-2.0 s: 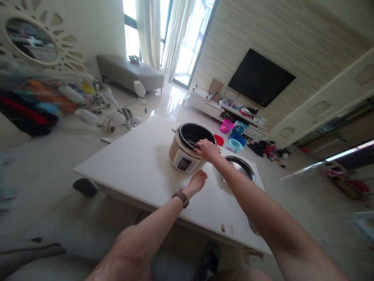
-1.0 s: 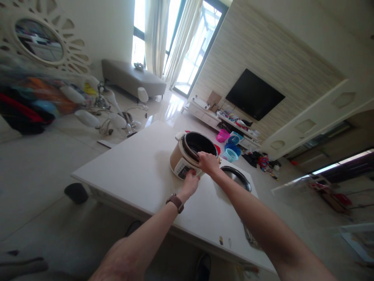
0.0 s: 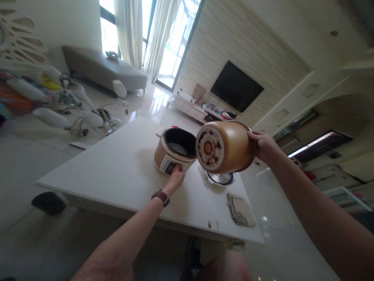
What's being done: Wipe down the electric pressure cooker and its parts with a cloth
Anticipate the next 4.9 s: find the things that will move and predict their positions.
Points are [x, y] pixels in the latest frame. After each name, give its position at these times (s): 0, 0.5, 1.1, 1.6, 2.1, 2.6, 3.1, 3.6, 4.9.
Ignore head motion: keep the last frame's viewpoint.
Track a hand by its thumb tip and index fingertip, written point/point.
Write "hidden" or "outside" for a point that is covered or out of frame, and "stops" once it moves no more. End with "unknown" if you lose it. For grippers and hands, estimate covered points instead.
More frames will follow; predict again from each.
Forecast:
golden inner pot: [225, 147] [225, 202] [207, 201] [210, 198] [211, 196] [208, 194] [208, 195] [194, 205] [203, 195]
beige patterned cloth: [241, 210] [241, 210] [241, 210] [241, 210] [258, 206] [252, 193] [237, 188] [209, 186] [218, 180]
left hand: [183, 176]/[183, 171] [203, 181]/[204, 176] [207, 182]/[196, 188] [212, 186]/[203, 192] [211, 184]/[201, 190] [208, 180]/[196, 186] [205, 181]/[194, 188] [196, 182]/[186, 190] [204, 176]/[196, 185]
right hand: [244, 130]/[245, 135] [230, 188]/[234, 192] [217, 188]/[215, 187] [243, 214]/[247, 220] [247, 208]/[248, 209] [227, 202]/[229, 195] [220, 191]/[218, 184] [198, 209]/[204, 189] [214, 195]/[215, 180]

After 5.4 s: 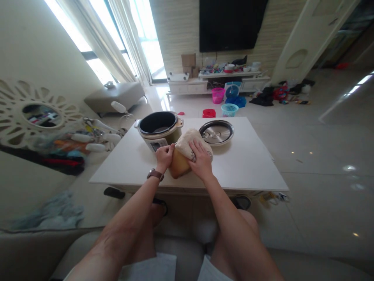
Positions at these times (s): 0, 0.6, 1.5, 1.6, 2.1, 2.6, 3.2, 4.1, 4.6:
golden inner pot: [181, 162] [182, 152] [179, 153] [178, 153] [176, 155] [179, 154] stops
beige patterned cloth: [192, 144] [200, 137] [194, 138] [192, 138] [189, 140] [211, 154] [222, 148] [205, 143] [195, 139]
left hand: [173, 144]/[169, 155] [175, 138]/[168, 149] [171, 140]/[163, 150] [169, 140]/[162, 149] [171, 139]/[164, 149] [173, 139]/[166, 150] [175, 140]/[167, 152] [175, 141]/[167, 152] [176, 140]/[171, 151]
right hand: [188, 158]/[188, 141] [196, 142]/[199, 136] [191, 146]/[194, 137] [190, 146]/[192, 137] [188, 148]/[190, 137] [211, 155]/[209, 154] [230, 144]/[225, 142] [202, 145]/[203, 147] [194, 150]/[195, 139]

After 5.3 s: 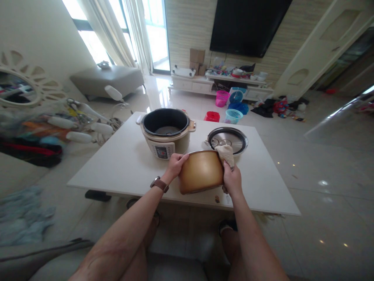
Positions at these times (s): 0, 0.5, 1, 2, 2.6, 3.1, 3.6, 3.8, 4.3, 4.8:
golden inner pot: [202, 172] [198, 171] [192, 177] [199, 169] [198, 170] [201, 168] [198, 171] [195, 174] [200, 168] [199, 169]
beige patterned cloth: [226, 155] [221, 154] [205, 154] [220, 153] [216, 153] [224, 154] [214, 153] [207, 154] [223, 153] [217, 153]
left hand: [188, 153]/[178, 163] [192, 152]/[182, 163] [190, 154]/[184, 162] [192, 152]/[182, 161] [191, 152]/[180, 162] [188, 153]/[180, 161] [193, 150]/[186, 161] [192, 151]/[187, 161] [184, 152]/[177, 163] [191, 148]/[182, 160]
right hand: [224, 160]/[221, 160] [219, 160]/[217, 158] [201, 173]/[198, 157] [218, 161]/[217, 155] [216, 162]/[216, 153] [223, 159]/[221, 158] [210, 168]/[210, 153] [205, 172]/[200, 157] [222, 160]/[220, 157] [214, 166]/[215, 153]

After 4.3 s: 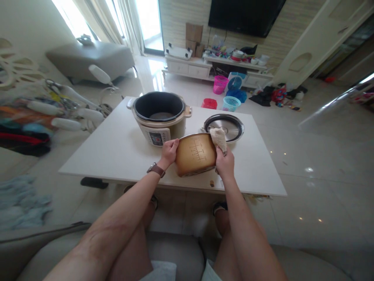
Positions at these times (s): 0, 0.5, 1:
left hand: [178, 138]/[172, 149] [186, 134]/[177, 145] [182, 135]/[172, 147]
right hand: [217, 145]/[216, 142] [210, 151]/[211, 138] [213, 146]/[214, 139]

